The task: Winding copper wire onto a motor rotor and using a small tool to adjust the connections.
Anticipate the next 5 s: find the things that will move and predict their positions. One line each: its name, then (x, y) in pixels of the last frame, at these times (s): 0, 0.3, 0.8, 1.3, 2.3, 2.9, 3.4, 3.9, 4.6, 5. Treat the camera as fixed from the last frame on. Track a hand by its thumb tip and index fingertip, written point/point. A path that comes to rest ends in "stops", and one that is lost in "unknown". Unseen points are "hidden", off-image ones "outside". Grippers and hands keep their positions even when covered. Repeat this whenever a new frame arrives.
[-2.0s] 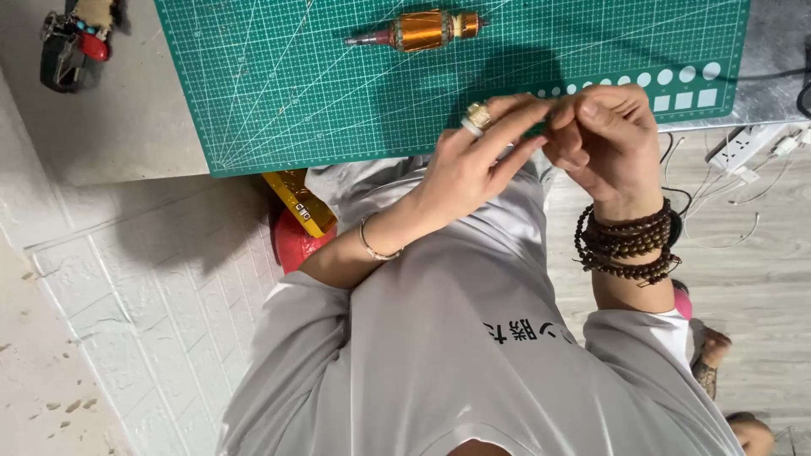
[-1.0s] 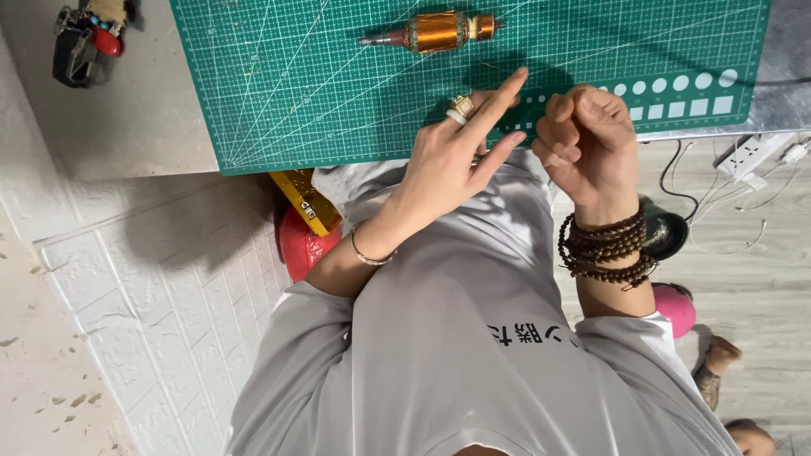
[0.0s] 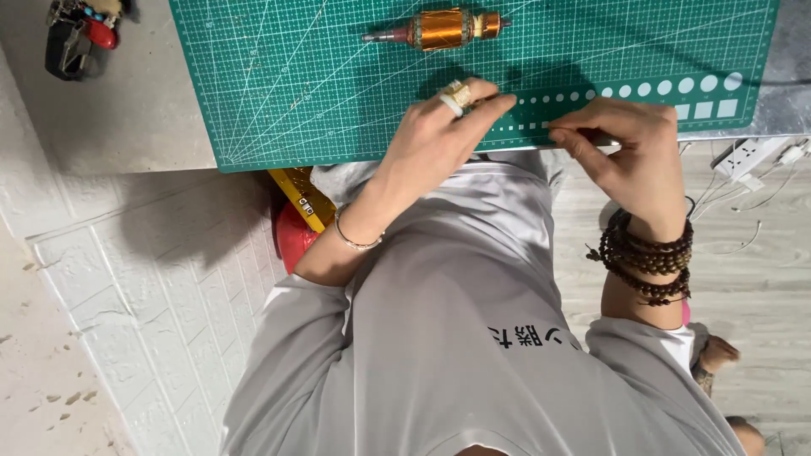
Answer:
thin copper wire strand: (525, 82) (519, 69) (509, 48) (473, 91) hidden (515, 37) hidden hidden (550, 94) (531, 95)
left hand: (485, 112)/(506, 97) (489, 81)/(489, 63) (432, 41)/(418, 10) (465, 98)/(463, 81) (407, 53)/(402, 50) (410, 52)/(405, 46) (407, 50)/(400, 21) (430, 54)/(408, 20) (401, 46)/(471, 18) (415, 41)/(468, 23)
right hand: (553, 128)/(552, 131) (541, 94)/(543, 99) (508, 37)/(511, 33) (477, 96)/(481, 94) (530, 31)/(535, 49) (534, 31)/(540, 39) (530, 12)/(549, 35) (527, 18)/(540, 45) (534, 44)/(539, 58) (494, 33)/(500, 31)

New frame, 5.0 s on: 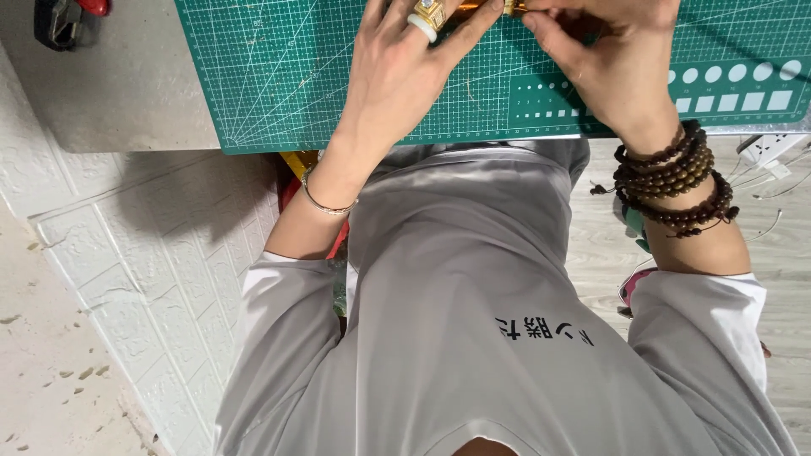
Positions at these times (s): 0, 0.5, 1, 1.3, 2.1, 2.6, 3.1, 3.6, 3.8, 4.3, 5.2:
copper-wound motor rotor: (471, 6) (466, 9) (460, 6) (465, 4) (462, 2) (473, 3) (486, 30) (486, 30) (528, 47) (536, 42) (485, 100)
thin copper wire strand: (561, 80) (534, 82) (537, 83) (540, 84) hidden hidden hidden hidden hidden hidden hidden
left hand: (435, 14)/outside (448, 19)/outside (421, 9)/outside (423, 13)/outside (422, 10)/(422, 3) (241, 62)/(235, 52) (363, 254)/(378, 255) (530, 220)/(546, 225) (535, 29)/outside (498, 11)/outside (464, 54)/outside
right hand: (525, 7)/(533, 6) (509, 0)/(513, 13) outside/(543, 3) outside/(521, 11) (499, 1)/(507, 1) outside (483, 109)/(465, 123) (479, 110)/(509, 90) (510, 103)/(517, 115) (530, 147)/(501, 141) (525, 132)/(544, 175)

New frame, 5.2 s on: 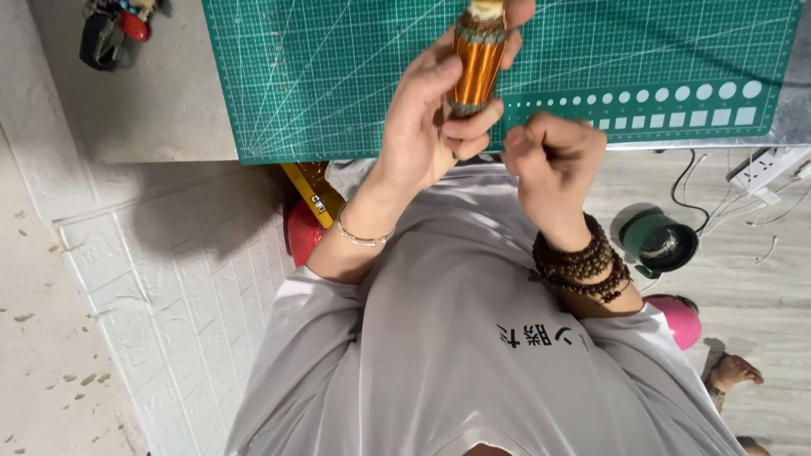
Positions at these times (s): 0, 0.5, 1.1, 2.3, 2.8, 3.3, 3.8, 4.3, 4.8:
copper-wound motor rotor: (475, 71) (484, 72) (526, 123) (500, 126) (492, 131) (473, 118) (484, 121) (504, 115) (504, 116)
thin copper wire strand: hidden hidden (521, 128) hidden hidden hidden (490, 131) stops
left hand: (461, 60)/(521, 12) (455, 44)/(504, 31) (497, 87)/(545, 94) (506, 157)/(531, 137) (491, 119)/(546, 104) (474, 99)/(524, 80) (485, 115)/(521, 97) (490, 114)/(480, 129) (491, 111)/(500, 127)
right hand: (516, 135)/(535, 173) (493, 157)/(516, 198) (549, 117)/(593, 133) unknown

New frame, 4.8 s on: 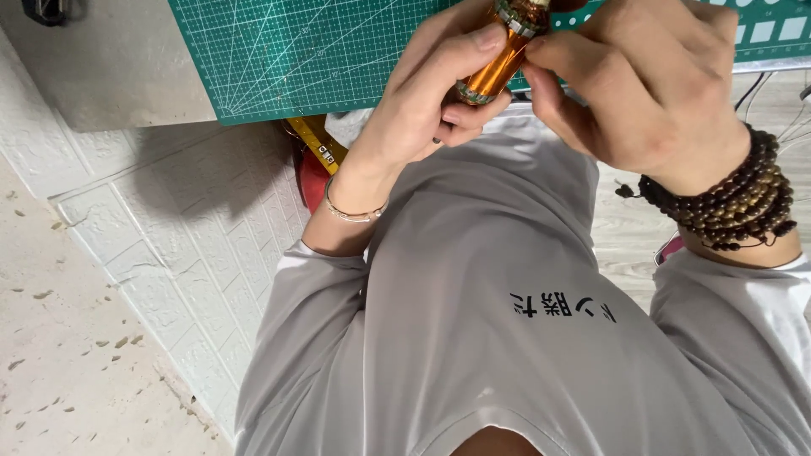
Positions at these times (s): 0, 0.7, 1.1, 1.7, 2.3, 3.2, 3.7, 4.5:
copper-wound motor rotor: (497, 65) (496, 58) (492, 66) (487, 59) (484, 74) (465, 43) (472, 50) (466, 34)
thin copper wire strand: (513, 58) hidden hidden hidden (498, 84) hidden hidden (458, 130)
left hand: (503, 35)/(517, 57) (499, 32)/(523, 47) (493, 45)/(549, 17) (487, 58)/outside (481, 64)/outside (454, 22)/(488, 24) (458, 22)/(507, 17) outside/(492, 21)
right hand: (541, 52)/(545, 45) (563, 41)/(557, 64) (528, 80)/(546, 71) (512, 75)/(546, 56) (502, 92)/(537, 86) (504, 129)/(528, 137) (493, 105)/(490, 90) (468, 125)/(470, 113)

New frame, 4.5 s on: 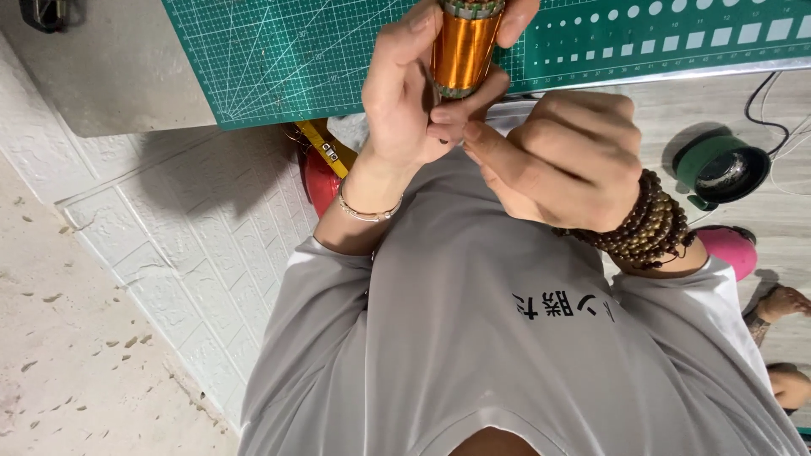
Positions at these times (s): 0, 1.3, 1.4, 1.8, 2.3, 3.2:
copper-wound motor rotor: (464, 48) (463, 61) (470, 67) (479, 86) (480, 87) (475, 63)
thin copper wire strand: (457, 142) (506, 96) (509, 93) (502, 92) (500, 89) (492, 81)
left hand: (436, 14)/(490, 34) (445, 23)/(524, 10) (454, 27)/(541, 16) (461, 51)/(524, 55) (465, 50)/(525, 58) (451, 23)/outside
right hand: (467, 136)/(469, 126) (531, 108)/(534, 118) (536, 91)/(544, 77) (524, 92)/(532, 77) (517, 89)/(532, 67) (500, 97)/(511, 77)

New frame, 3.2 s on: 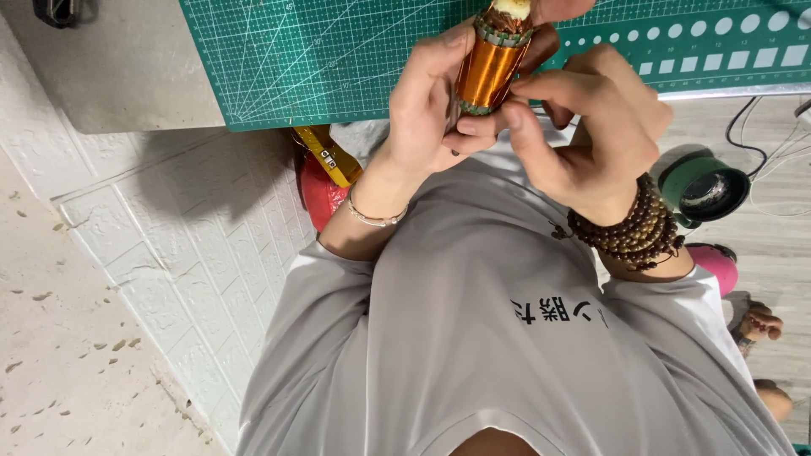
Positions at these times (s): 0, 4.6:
copper-wound motor rotor: (489, 71) outside
left hand: (470, 32)/(559, 10) outside

